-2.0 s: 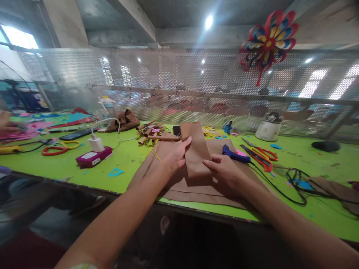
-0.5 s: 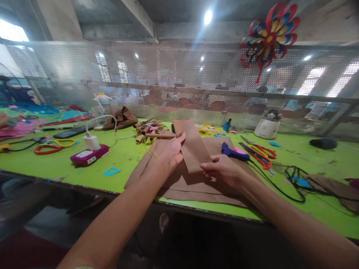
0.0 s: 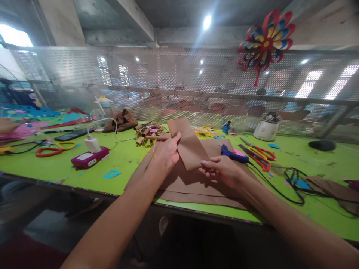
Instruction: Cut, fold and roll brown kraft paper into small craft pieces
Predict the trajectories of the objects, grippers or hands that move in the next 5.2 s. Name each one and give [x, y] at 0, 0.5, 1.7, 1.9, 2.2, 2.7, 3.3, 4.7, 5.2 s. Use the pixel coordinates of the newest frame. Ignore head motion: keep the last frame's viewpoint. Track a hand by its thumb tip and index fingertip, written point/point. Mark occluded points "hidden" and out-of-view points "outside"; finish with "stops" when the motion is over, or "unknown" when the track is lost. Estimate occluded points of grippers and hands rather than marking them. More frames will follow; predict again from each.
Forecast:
brown kraft paper strip: [188, 144] [186, 144] [193, 145] [192, 145] [192, 144] [190, 144] [189, 143] [187, 142] [203, 167]
left hand: [183, 134]/[187, 133] [181, 133]/[186, 132] [184, 133]/[188, 131] [183, 131]/[188, 131] [183, 132]/[188, 132] [181, 132]/[187, 131] [179, 132]/[183, 130] [180, 132]/[185, 130] [205, 147]/[212, 149]
right hand: [203, 164]/[202, 169] [203, 162]/[202, 168] [197, 168]/[196, 171] [194, 168]/[197, 172] [194, 170]/[198, 175] [194, 170]/[199, 180] [193, 169]/[199, 180] [211, 150]/[207, 161] [218, 145]/[214, 146]

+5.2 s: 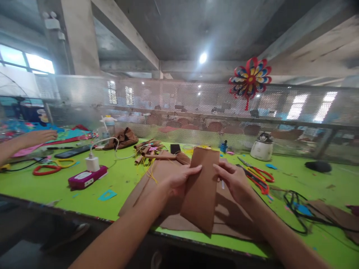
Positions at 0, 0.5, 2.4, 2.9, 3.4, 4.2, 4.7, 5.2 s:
left hand: [203, 168]/[210, 170] [202, 164]/[208, 166] [203, 177]/[206, 167] [199, 173]/[204, 169] [204, 169]/[205, 171] [205, 171]/[205, 173] stops
right hand: [215, 166]/[212, 167] [212, 173]/[211, 172] [214, 176]/[213, 170] [217, 175]/[215, 172] [218, 177]/[215, 174] [214, 173]/[211, 165] [215, 172]/[213, 168] [210, 173]/[210, 176]

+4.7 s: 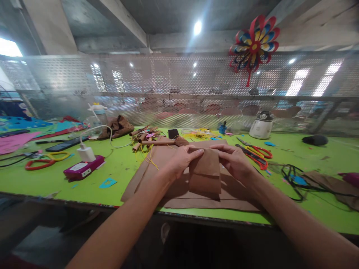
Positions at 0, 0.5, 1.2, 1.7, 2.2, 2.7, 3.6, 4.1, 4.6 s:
brown kraft paper strip: [205, 172] [204, 171] [204, 173] [204, 174] [204, 176] [204, 177] [204, 178] [205, 181] [203, 184]
left hand: [205, 153]/[205, 154] [205, 153]/[204, 155] [205, 156]/[205, 156] [204, 154]/[205, 157] [203, 154]/[203, 159] [204, 157]/[202, 161] [203, 158]/[200, 162] [206, 159]/[201, 164] [204, 161]/[197, 166]
right hand: [215, 153]/[213, 149] [210, 155]/[210, 158] [210, 154]/[211, 159] [208, 156]/[210, 162] [209, 158]/[207, 158] [209, 155]/[207, 162] [209, 154]/[210, 164] [206, 159]/[208, 163] [207, 160]/[210, 167]

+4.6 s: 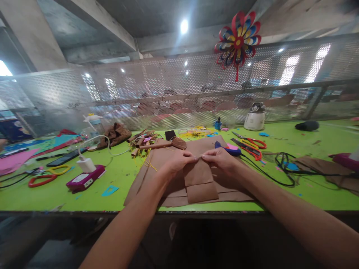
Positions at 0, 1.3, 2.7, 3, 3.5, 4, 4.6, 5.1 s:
brown kraft paper strip: [200, 181] [196, 175] [200, 149] [203, 152] [205, 151] [203, 150] [200, 153] [200, 154]
left hand: [199, 160]/[193, 165] [198, 163]/[197, 166] [201, 155]/[200, 151] [203, 158]/[204, 153] [206, 160]/[209, 161] [201, 158]/[204, 159] [191, 150]/[194, 153] [189, 149]/[193, 149]

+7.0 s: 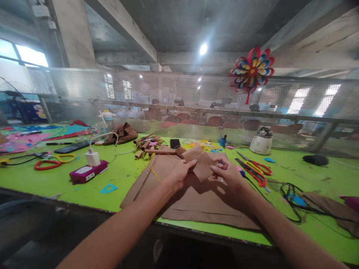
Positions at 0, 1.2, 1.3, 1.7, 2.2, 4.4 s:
brown kraft paper strip: [199, 163] [197, 158] [198, 158] [197, 157] [197, 161] [202, 173]
right hand: [211, 167]/[213, 164] [213, 167]/[208, 178] [213, 167]/[208, 179] [212, 168]/[207, 181] [215, 169]/[212, 175] unknown

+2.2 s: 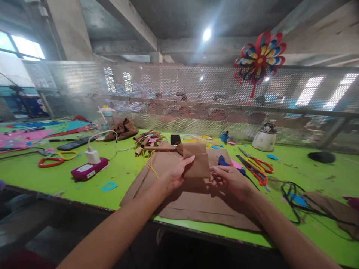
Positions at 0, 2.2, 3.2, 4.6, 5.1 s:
brown kraft paper strip: [196, 161] [200, 173] [203, 175] [206, 178] [205, 178]
scissors with yellow and red handles: [255, 161] hidden [242, 185] hidden [236, 188]
left hand: [197, 157]/[201, 157] [200, 163]/[203, 158] [202, 167]/[206, 164] [205, 171]/[208, 170] [206, 171]/[209, 171]

